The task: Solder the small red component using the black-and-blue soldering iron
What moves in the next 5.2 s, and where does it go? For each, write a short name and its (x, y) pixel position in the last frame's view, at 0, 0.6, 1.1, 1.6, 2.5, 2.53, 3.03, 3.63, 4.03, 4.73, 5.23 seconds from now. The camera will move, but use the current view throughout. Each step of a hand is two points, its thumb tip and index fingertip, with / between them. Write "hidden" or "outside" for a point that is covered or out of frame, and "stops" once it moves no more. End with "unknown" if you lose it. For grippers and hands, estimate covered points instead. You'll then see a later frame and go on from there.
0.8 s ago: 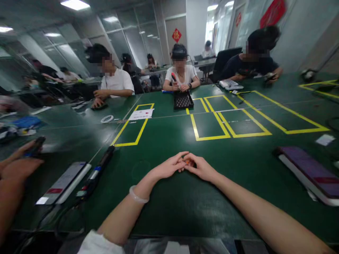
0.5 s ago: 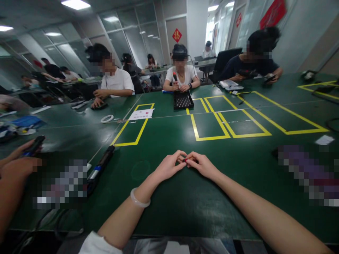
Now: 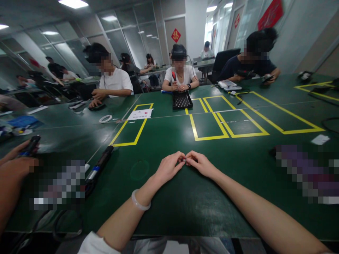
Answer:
black-and-blue soldering iron: (97, 171) (97, 171) (97, 171) (130, 161) (180, 146) (181, 146) (182, 147) (182, 146) (161, 154) (101, 172) (102, 171)
small red component: (185, 160) (184, 160) (183, 162) (183, 163) (186, 157) (187, 157) (185, 159) (181, 160) (156, 171) (95, 191) (96, 180)
left hand: (184, 163)/(186, 159) (167, 158)/(169, 151) (93, 190)/(93, 177) unknown

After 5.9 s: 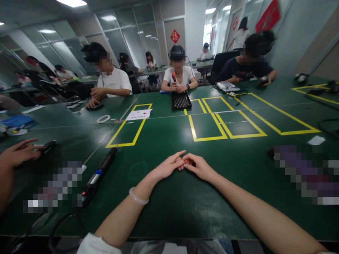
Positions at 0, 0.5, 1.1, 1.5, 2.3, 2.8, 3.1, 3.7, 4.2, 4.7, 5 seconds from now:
black-and-blue soldering iron: (99, 173) (99, 173) (99, 173) (99, 173) (103, 173) (155, 152) (177, 148) (179, 148) (174, 149) (118, 167) (92, 176)
small red component: (185, 162) (184, 160) (184, 160) (184, 159) (182, 162) (182, 163) (184, 161) (181, 163) (172, 165) (114, 187) (86, 197)
left hand: (184, 160)/(187, 151) (185, 160)/(186, 159) (185, 160)/(184, 159) (160, 167)/(161, 156) (102, 193)/(99, 178) (156, 171)/(153, 155) (178, 168)/(177, 151) (180, 168)/(178, 151) (174, 167)/(172, 151) (115, 188)/(113, 172) (85, 199)/(89, 182)

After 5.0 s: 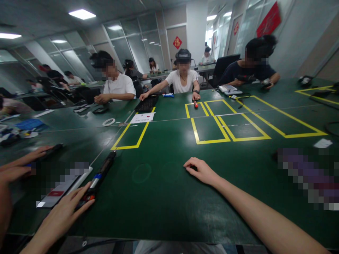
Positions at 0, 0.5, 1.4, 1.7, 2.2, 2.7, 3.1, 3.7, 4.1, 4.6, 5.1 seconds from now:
black-and-blue soldering iron: (99, 177) (101, 176) (101, 176) (101, 176) (101, 176) (101, 176) (101, 176) (101, 176) (98, 177) (134, 166) (182, 150)
small red component: (92, 198) (91, 187) (187, 164) (187, 165) (187, 163) (187, 161) (187, 161) (186, 164) (186, 165) (185, 165) (188, 162)
left hand: (91, 199)/(95, 183) (97, 189)/(95, 186) (187, 164)/(188, 158) (186, 163)/(188, 152) (188, 164)/(189, 162) (187, 164)/(188, 161) (172, 158)/(174, 152) (99, 197)/(98, 180) (92, 202)/(93, 185) (135, 185)/(132, 170) (184, 170)/(180, 154)
right hand: (188, 169)/(185, 169) (188, 169)/(185, 169) (189, 166)/(186, 157) (187, 168)/(185, 163) (188, 163)/(188, 162) (188, 163)/(188, 159) (188, 163)/(189, 162) (187, 165)/(188, 163) (187, 166)/(187, 164) (187, 166)/(187, 164) (190, 165)/(190, 163)

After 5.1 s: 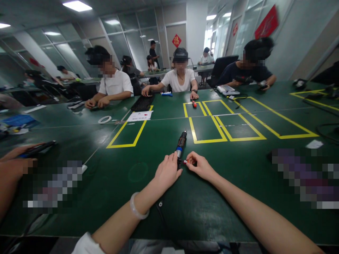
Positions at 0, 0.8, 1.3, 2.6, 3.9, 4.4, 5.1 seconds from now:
black-and-blue soldering iron: (180, 149) (181, 148) (164, 154) (94, 175) stops
small red component: (185, 162) (181, 164) (160, 172) hidden (186, 161) stops
left hand: (181, 170)/(178, 153) (184, 166)/(180, 151) (162, 172)/(160, 157) unknown
right hand: (187, 164)/(188, 162) (185, 166)/(183, 167) (187, 164)/(183, 162) (185, 166)/(185, 169) (186, 163)/(186, 161) stops

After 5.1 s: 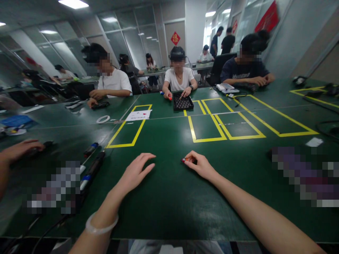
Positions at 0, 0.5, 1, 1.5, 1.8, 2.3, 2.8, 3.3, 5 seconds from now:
black-and-blue soldering iron: (89, 176) (89, 176) (94, 180) (152, 158) (174, 153) (179, 151) (179, 151) (179, 152) (125, 168)
small red component: (183, 161) (183, 162) (183, 162) (183, 163) (183, 163) (182, 163) (183, 163) (183, 163) (120, 187)
left hand: (152, 166)/(155, 159) (80, 206)/(79, 190) (97, 200)/(94, 185) (154, 179)/(150, 162) (174, 175)/(172, 156) (180, 173)/(178, 155) (180, 173)/(178, 155) (180, 173)/(178, 155) (123, 186)/(119, 172)
right hand: (185, 162)/(185, 161) (184, 163)/(184, 162) (184, 163)/(184, 163) (184, 165)/(184, 164) (184, 166)/(185, 164) (184, 165)/(185, 164) (186, 165)/(186, 165) (186, 166)/(186, 164) (184, 168)/(182, 169)

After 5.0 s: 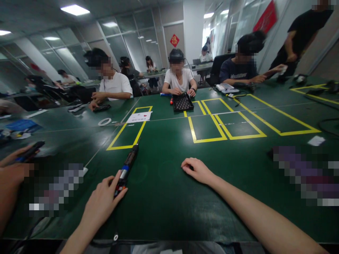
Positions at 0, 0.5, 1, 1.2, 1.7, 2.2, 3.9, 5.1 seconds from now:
black-and-blue soldering iron: (126, 169) (110, 173) (91, 177) (91, 177) (91, 177) (91, 177) hidden (177, 150)
small red component: (121, 188) (105, 187) (86, 185) (142, 166) (186, 160) (184, 159) (183, 163) (182, 163)
right hand: (184, 169)/(183, 170) (184, 168)/(183, 170) (184, 168)/(183, 170) (184, 168)/(185, 171) (186, 163)/(185, 159) (186, 162)/(186, 159) (185, 164)/(185, 163) (184, 166)/(184, 164)

